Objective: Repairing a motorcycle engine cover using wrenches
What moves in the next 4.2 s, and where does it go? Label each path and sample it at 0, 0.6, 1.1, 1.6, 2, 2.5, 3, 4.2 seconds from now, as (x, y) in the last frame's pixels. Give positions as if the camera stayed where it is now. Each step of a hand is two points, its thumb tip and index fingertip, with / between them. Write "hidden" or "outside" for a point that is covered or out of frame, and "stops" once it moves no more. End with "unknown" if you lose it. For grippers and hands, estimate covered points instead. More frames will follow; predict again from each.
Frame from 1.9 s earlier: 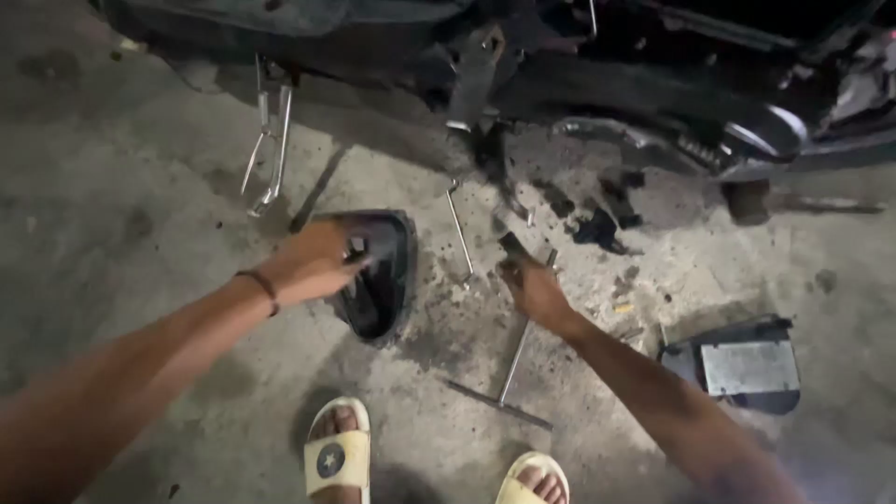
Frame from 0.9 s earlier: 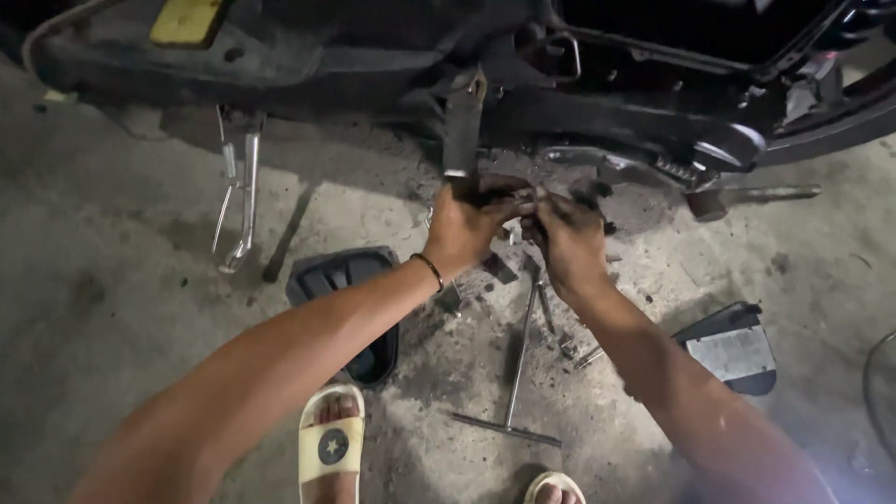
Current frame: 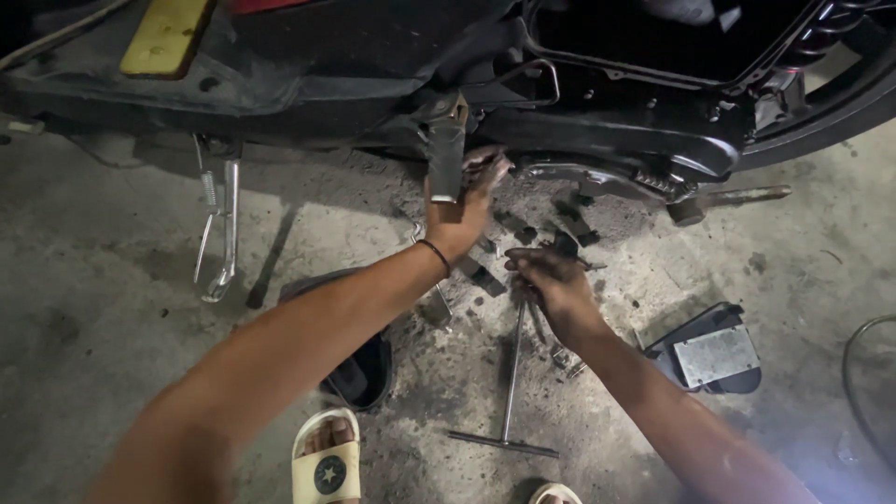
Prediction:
left hand: (465, 161)/(480, 159) (483, 167)/(489, 162) (516, 166)/(490, 160) (514, 155)/(511, 153) (494, 165)/(484, 150) (504, 172)/(512, 154) (494, 163)/(478, 162) (494, 164)/(481, 150)
right hand: (517, 260)/(514, 252) (486, 267)/(486, 257) (496, 308)/(493, 299) (570, 297)/(570, 287) (550, 322)/(547, 309) (458, 326)/(468, 317) (458, 311)/(460, 307) (461, 331)/(466, 327)

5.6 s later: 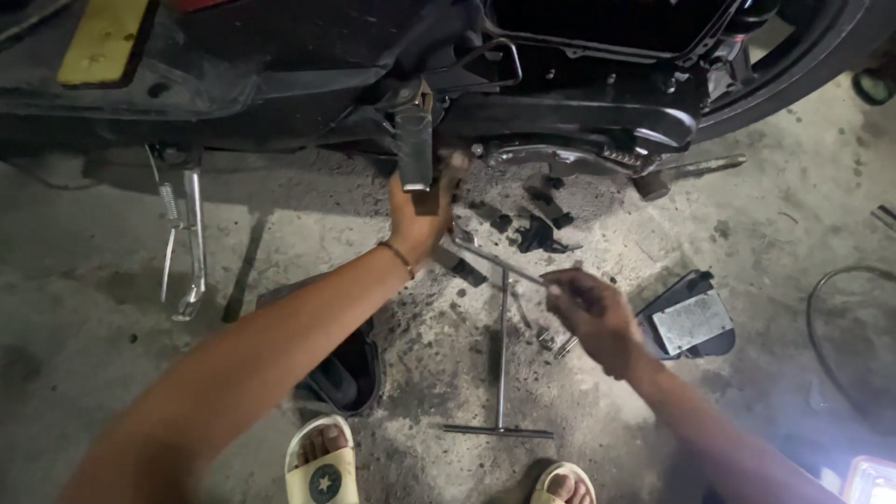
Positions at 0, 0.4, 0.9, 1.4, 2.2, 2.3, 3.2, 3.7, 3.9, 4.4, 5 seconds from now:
silver double-ended ring wrench: (504, 265) (534, 219) (542, 214) (546, 212) (544, 245) (545, 255) (522, 255) (535, 262) (579, 269) (517, 277) (531, 306)
left hand: (455, 173)/(439, 168) (465, 175)/(466, 173) (463, 171)/(465, 185) (474, 177)/(476, 191) (540, 250)/(536, 230) (558, 236)/(553, 207) (418, 244)/(425, 229) (424, 251)/(433, 235) (454, 258)/(471, 254) (498, 294)/(484, 190) (451, 305)/(471, 273)
right hand: (550, 294)/(544, 282) (598, 249)/(591, 228) (617, 246)/(613, 228) (622, 245)/(628, 218) (555, 271)/(552, 257) (558, 277)/(557, 260) (623, 282)/(629, 252) (622, 285)/(644, 259) (618, 251)/(607, 283) (540, 308)/(521, 291) (570, 319)/(543, 314)

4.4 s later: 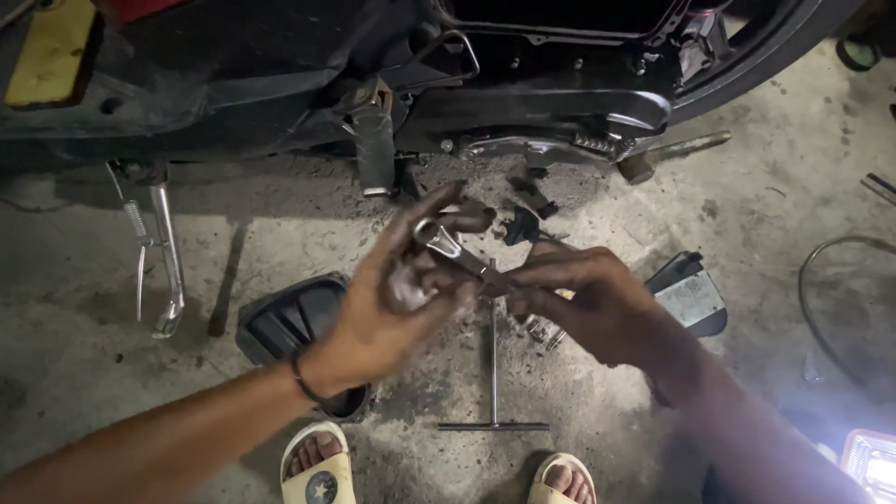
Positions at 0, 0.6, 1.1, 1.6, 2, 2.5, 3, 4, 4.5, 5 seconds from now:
silver double-ended ring wrench: (490, 277) (509, 305) (509, 295) (508, 295) (512, 294) (585, 308) (499, 305) (504, 262) (512, 257) (521, 250)
left hand: (470, 297)/(448, 190) (421, 312)/(441, 278) (396, 296)/(413, 272) (404, 286)/(422, 278) (411, 288)/(425, 276) (463, 311)/(480, 304) (484, 326)/(480, 294) (421, 257)/(423, 247) (450, 274)/(437, 248) (446, 260)/(440, 243)
right hand: (516, 307)/(496, 291) (551, 315)/(525, 311) (592, 326)/(574, 290) (570, 309)/(575, 289) (572, 307)/(571, 286) (514, 329)/(513, 311) (514, 344)/(518, 336) (578, 277)/(577, 254) (583, 263)/(578, 252) (588, 254)/(592, 239)

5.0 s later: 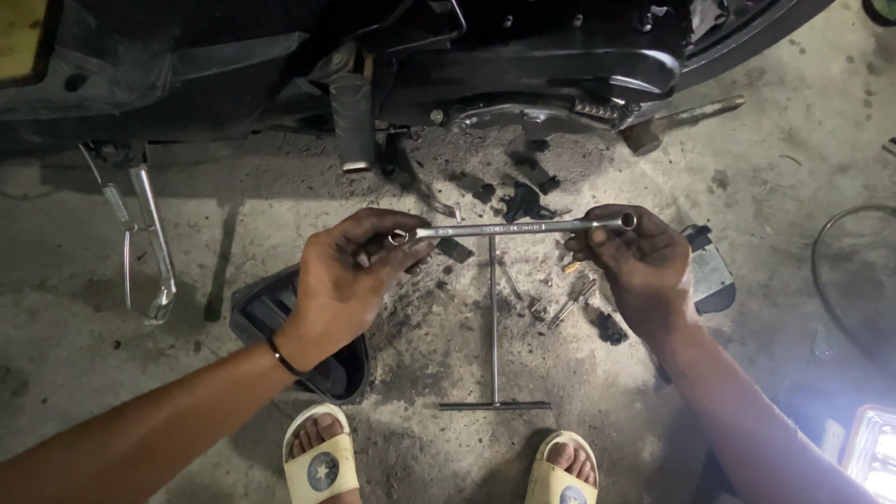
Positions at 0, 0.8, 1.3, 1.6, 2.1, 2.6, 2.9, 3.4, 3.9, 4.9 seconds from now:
silver double-ended ring wrench: (512, 228) (515, 231) (479, 246) (499, 260) (507, 246) (512, 244) (537, 228) (482, 268) (496, 255) (512, 282)
left hand: (432, 242)/(425, 223) (471, 268)/(466, 254) (474, 265)/(449, 235) (421, 239)/(427, 227) (411, 251)/(415, 231) (412, 250)/(416, 232) (430, 262)/(440, 240) (480, 256)/(463, 230) (428, 230)/(433, 243) (431, 246)/(426, 248)
right hand: (585, 232)/(589, 215) (501, 257)/(512, 234) (505, 266)/(499, 254) (517, 276)/(515, 261) (586, 259)/(573, 235) (583, 258)/(586, 239) (594, 226)/(607, 216) (505, 291)/(503, 287) (562, 268)/(571, 286) (575, 304)/(577, 319)

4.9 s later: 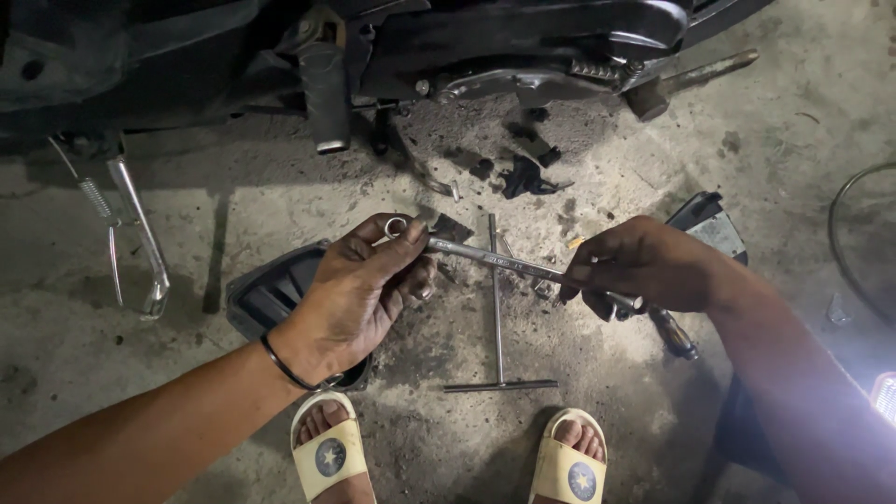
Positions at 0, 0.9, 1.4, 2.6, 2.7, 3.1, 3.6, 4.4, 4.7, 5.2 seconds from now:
silver double-ended ring wrench: (507, 263) (545, 221) (473, 201) (509, 113) (511, 98) (507, 44) (503, 19) (518, 19) (519, 33) (488, 68)
left hand: (418, 230)/(414, 231) (434, 305)/(473, 292) (495, 313)/(492, 281) (404, 109)/(404, 117) (409, 100)/(407, 99) (413, 80)/(415, 90) (427, 102)/(427, 76) (472, 35)/(486, 56) (485, 45)/(491, 59) (447, 64)/(454, 72)
right hand: (575, 284)/(577, 299) (571, 187)/(562, 179) (481, 198)/(468, 217) (567, 123)/(578, 106) (562, 96)/(580, 90) outside outside outside outside (541, 67)/(570, 60)

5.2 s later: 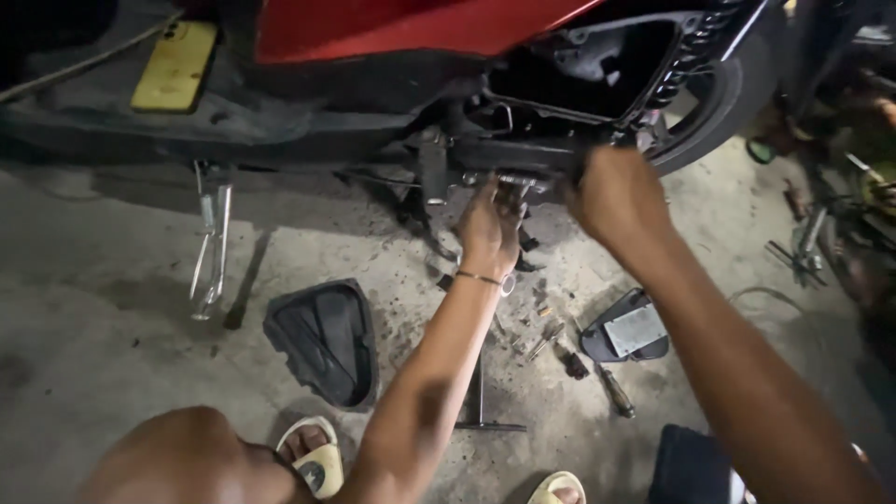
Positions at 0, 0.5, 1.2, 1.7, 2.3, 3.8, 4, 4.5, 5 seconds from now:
silver double-ended ring wrench: (529, 182) (494, 249) (535, 171) (545, 168) (538, 159) (533, 173) (531, 162) (486, 246) (537, 185)
left hand: (497, 175)/(501, 180) (486, 219)/(478, 212) (509, 177)/(509, 174) (512, 171)/(506, 179) (509, 168)/(506, 172) (503, 176)/(499, 179) (502, 170)/(498, 177) (470, 213)/(474, 219) (507, 186)/(504, 184)
right hand: (568, 187)/(581, 186) (508, 292)/(518, 288) (571, 170)/(572, 157) (564, 158)/(564, 161) (564, 147)/(561, 157) (544, 169)/(549, 177) (543, 154)/(557, 169) (485, 264)/(487, 256) (567, 181)/(562, 182)

